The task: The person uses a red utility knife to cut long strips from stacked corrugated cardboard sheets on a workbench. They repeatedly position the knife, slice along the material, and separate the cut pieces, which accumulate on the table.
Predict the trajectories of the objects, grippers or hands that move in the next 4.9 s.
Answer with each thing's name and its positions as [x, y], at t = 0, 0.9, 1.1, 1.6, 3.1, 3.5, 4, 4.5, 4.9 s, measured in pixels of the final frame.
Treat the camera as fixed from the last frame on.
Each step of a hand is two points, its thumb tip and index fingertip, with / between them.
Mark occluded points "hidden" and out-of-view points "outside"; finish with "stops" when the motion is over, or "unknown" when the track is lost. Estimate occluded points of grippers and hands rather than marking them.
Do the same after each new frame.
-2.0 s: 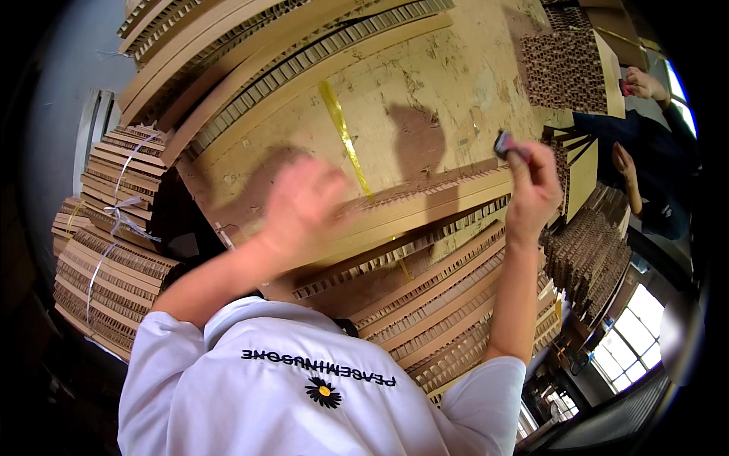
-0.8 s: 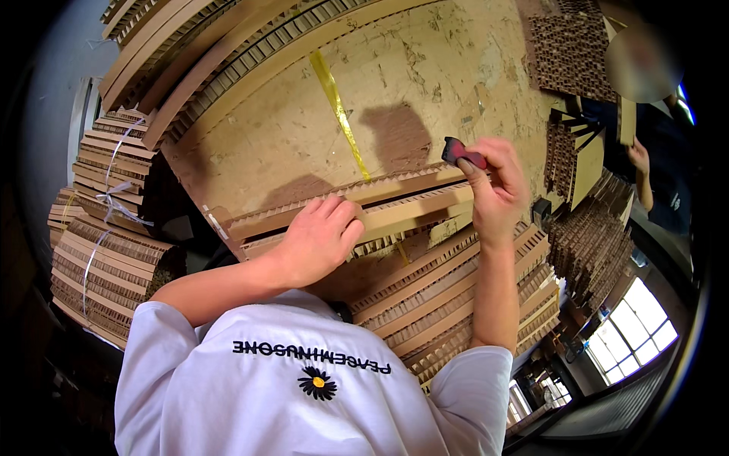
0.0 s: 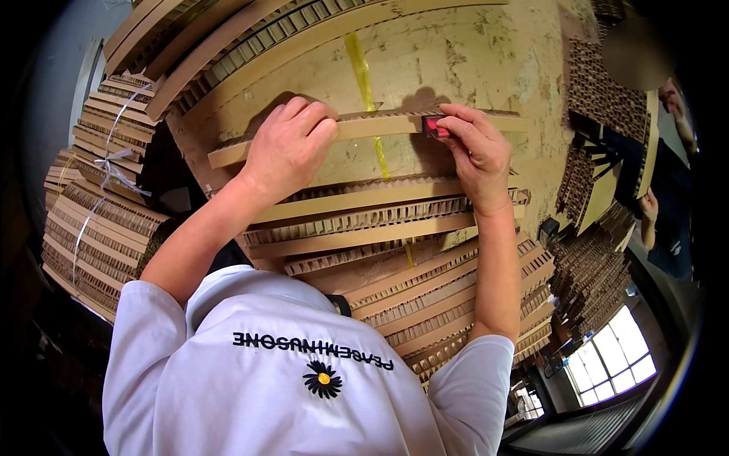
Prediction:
red and black hand tool: [434, 125] [430, 127] [432, 128] [518, 184] [431, 160] [430, 160] [429, 160] [443, 161] [482, 194]
long honeycomb cardboard strip: [370, 128] [370, 127] [372, 127] [354, 64] stops
long honeycomb cardboard strip: [374, 196] [374, 196] [374, 196] [374, 196] [371, 156] [368, 157] [364, 162] [364, 151] [332, 35]
left hand: [321, 140]/[323, 135] [322, 145]/[324, 136] [322, 143]/[323, 135] [348, 180]/[347, 164] [334, 181]/[342, 170] [336, 188]/[344, 173] [320, 182]/[327, 158] [309, 168]/[321, 143] [346, 202]/[349, 183]
right hand: [445, 131]/[443, 118] [434, 129]/[440, 124] [440, 129]/[444, 122] [516, 190]/[525, 184] [434, 166]/[440, 157] [432, 166]/[438, 157] [434, 166]/[436, 157] [453, 165]/[457, 155] [482, 201]/[492, 191]

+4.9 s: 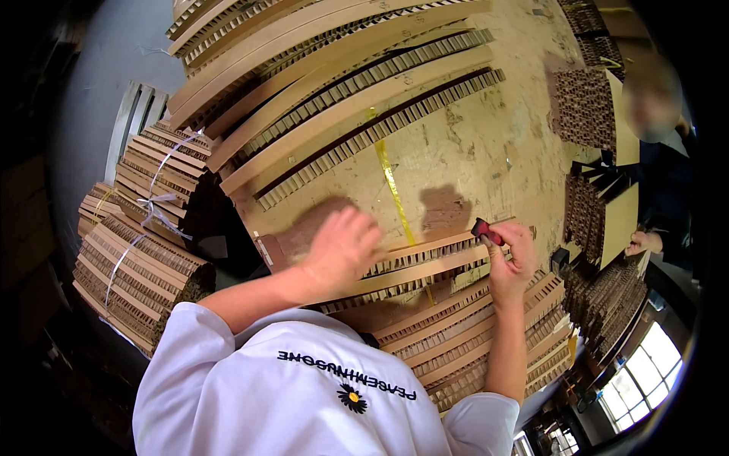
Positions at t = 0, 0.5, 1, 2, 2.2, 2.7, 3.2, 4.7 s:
red and black hand tool: [485, 231] [476, 233] [444, 189] [440, 185] [442, 186] [480, 237] [445, 222] [441, 222]
long honeycomb cardboard strip: [399, 253] [389, 202] [386, 189] [384, 190] [386, 188] [361, 128] stops
long honeycomb cardboard strip: [406, 271] [406, 271] [406, 271] [406, 271] [406, 271] [419, 267] [395, 221] [390, 223]
left hand: [372, 248]/[374, 231] [352, 221]/[357, 211] [345, 204]/[348, 197] [346, 207]/[349, 197] [342, 202]/[347, 194] [373, 284]/[376, 270] [347, 235]/[351, 220] [349, 239]/[351, 223]
right hand: [487, 238]/[493, 227] [479, 238]/[483, 228] [447, 195]/[449, 186] [442, 188]/[447, 183] [448, 187]/[449, 182] [485, 243]/[488, 232] [451, 228]/[452, 219] [451, 226]/[449, 219]

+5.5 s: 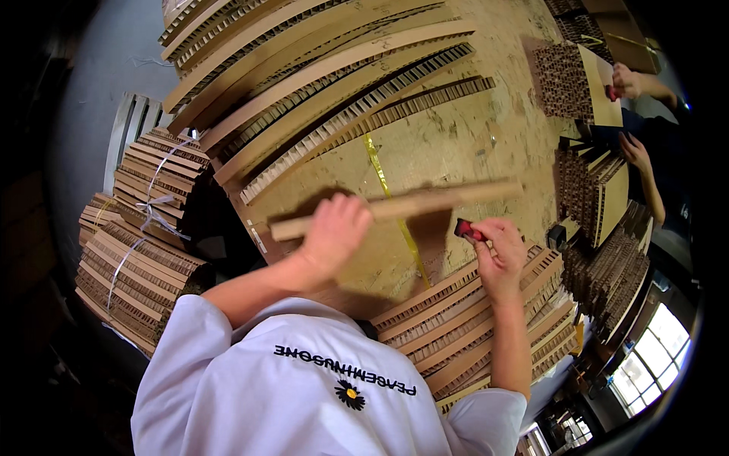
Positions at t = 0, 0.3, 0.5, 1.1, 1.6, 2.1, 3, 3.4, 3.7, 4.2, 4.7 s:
red and black hand tool: [467, 230] [452, 193] [443, 175] [432, 175] [432, 175] [475, 156] [489, 327] [476, 278] [455, 263] [456, 247] [415, 179]
long honeycomb cardboard strip: [393, 209] [389, 180] [385, 180] [382, 181] [381, 181] [379, 180] [338, 62] stops
long honeycomb cardboard strip: hidden hidden hidden hidden hidden hidden [436, 275] [399, 205] [391, 196] [393, 163] [365, 181]
left hand: [354, 231]/[359, 220] [340, 204]/[340, 194] [339, 203]/[339, 196] [339, 206]/[338, 196] [338, 203]/[338, 196] [338, 201]/[336, 195] [416, 275]/[404, 261] [400, 216]/[393, 197] [367, 213]/[381, 181] [362, 187]/[371, 158] [339, 195]/[350, 174]
right hand: [473, 237]/[475, 226] [457, 199]/[456, 188] [448, 182]/[447, 172] [438, 179]/[440, 171] [439, 178]/[439, 172] [482, 167]/[487, 158] [485, 329]/[492, 326] [472, 286]/[480, 282] [454, 265]/[456, 261] [458, 247]/[461, 242] [422, 186]/[421, 175]

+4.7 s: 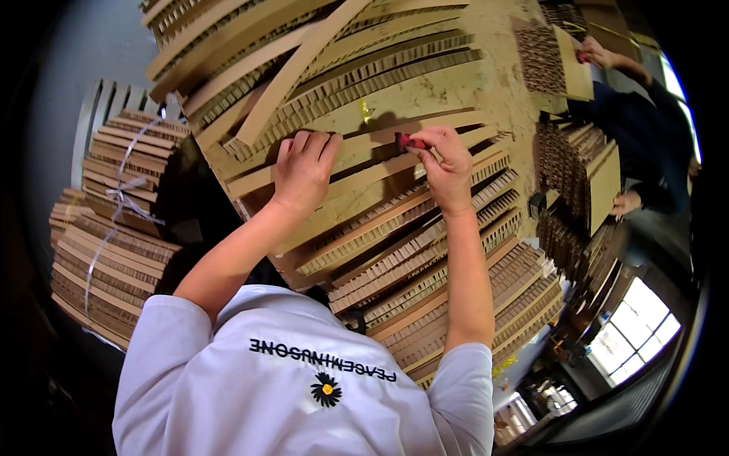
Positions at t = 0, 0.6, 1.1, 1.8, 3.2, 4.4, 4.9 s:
red and black hand tool: [409, 142] [399, 139] [397, 140] [447, 158] [420, 163] [462, 181] [434, 160]
long honeycomb cardboard strip: [355, 146] [356, 153] [356, 151] [342, 73] hidden hidden hidden
long honeycomb cardboard strip: [367, 188] [367, 188] [367, 188] [367, 188] [378, 175] [365, 116] [365, 116]
long honeycomb cardboard strip: [382, 217] [382, 217] [382, 217] [382, 217] [382, 217] [394, 164] [381, 160]
left hand: [328, 161]/[340, 139] [327, 163]/[338, 140] [330, 173]/[335, 142] [329, 104]/[338, 73] [350, 197]/[356, 172] [352, 194]/[377, 164] [351, 181]/[368, 157]
right hand: [415, 150]/[415, 138] [407, 143]/[404, 132] [399, 141]/[401, 135] [446, 165]/[446, 153] [426, 166]/[425, 159] [464, 188]/[468, 177] [437, 167]/[438, 156]

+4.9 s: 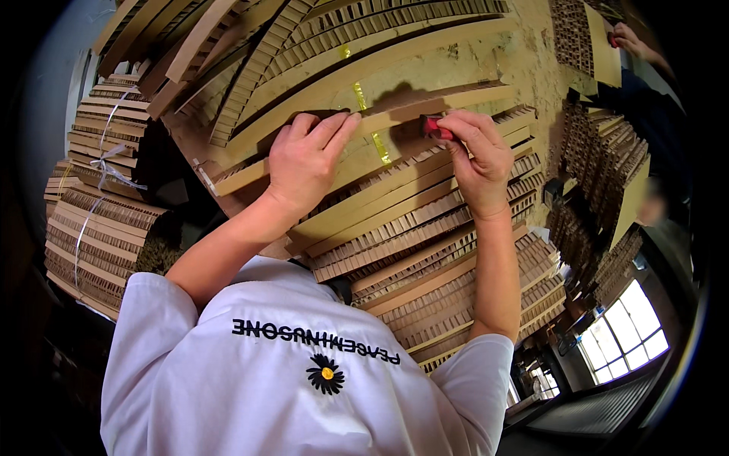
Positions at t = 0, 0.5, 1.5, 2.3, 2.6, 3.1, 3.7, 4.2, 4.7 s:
red and black hand tool: [435, 127] [405, 119] [486, 122] [435, 135] [429, 114] [426, 111] [467, 113] [451, 126] [451, 124]
long honeycomb cardboard strip: [370, 121] [367, 124] [369, 52] [333, 44] stops
long honeycomb cardboard strip: [390, 184] [390, 184] [390, 184] [380, 116] stops
long honeycomb cardboard strip: [394, 195] [394, 195] [394, 195] [381, 131] stops
long honeycomb cardboard strip: hidden hidden [392, 209] [387, 151] stops
left hand: [332, 145]/[353, 116] [335, 147]/[357, 117] [344, 84]/[365, 45] [323, 176]/[346, 134] [318, 179]/[347, 135] [318, 177]/[353, 142] [319, 169]/[354, 144] stops
right hand: [439, 134]/[441, 122] [410, 126]/[412, 114] [470, 136]/[478, 123] [439, 141]/[443, 130] [434, 119]/[436, 109] [430, 113]/[435, 107] [462, 120]/[465, 110] [456, 131]/[459, 120] [455, 127]/[458, 120]

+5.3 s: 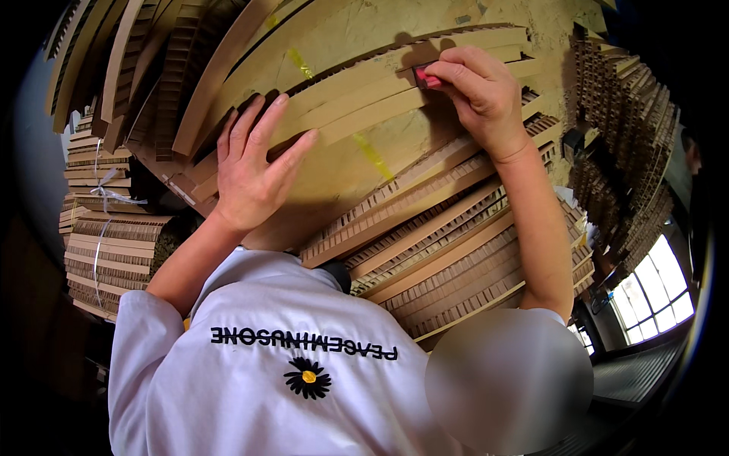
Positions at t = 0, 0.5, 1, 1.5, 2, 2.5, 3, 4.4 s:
red and black hand tool: [427, 76] [425, 77] [464, 94] [455, 91] [455, 91] [453, 90] [598, 164] [467, 126]
long honeycomb cardboard strip: [339, 85] [337, 84] [341, 80] [343, 78] [345, 82] [342, 82] [348, 67] hidden
long honeycomb cardboard strip: [346, 105] [345, 103] [348, 102] [349, 99] [352, 100] [348, 100] [361, 86] [342, 70]
long honeycomb cardboard strip: [353, 123] [352, 122] [356, 120] [357, 120] [358, 119] [354, 120] [370, 111] [366, 113]
left hand: [289, 158]/[311, 135] [286, 158]/[313, 134] [287, 157]/[312, 133] [285, 158]/[310, 133] [285, 159]/[310, 135] [284, 163]/[295, 116] [278, 153]/[286, 103] [298, 152]/[282, 106]
right hand: [434, 79]/[435, 71] [436, 77]/[436, 69] [473, 100]/[470, 87] [460, 98]/[461, 87] [462, 96]/[461, 88] [461, 95]/[460, 88] [596, 166]/[604, 160] [469, 131]/[478, 118]

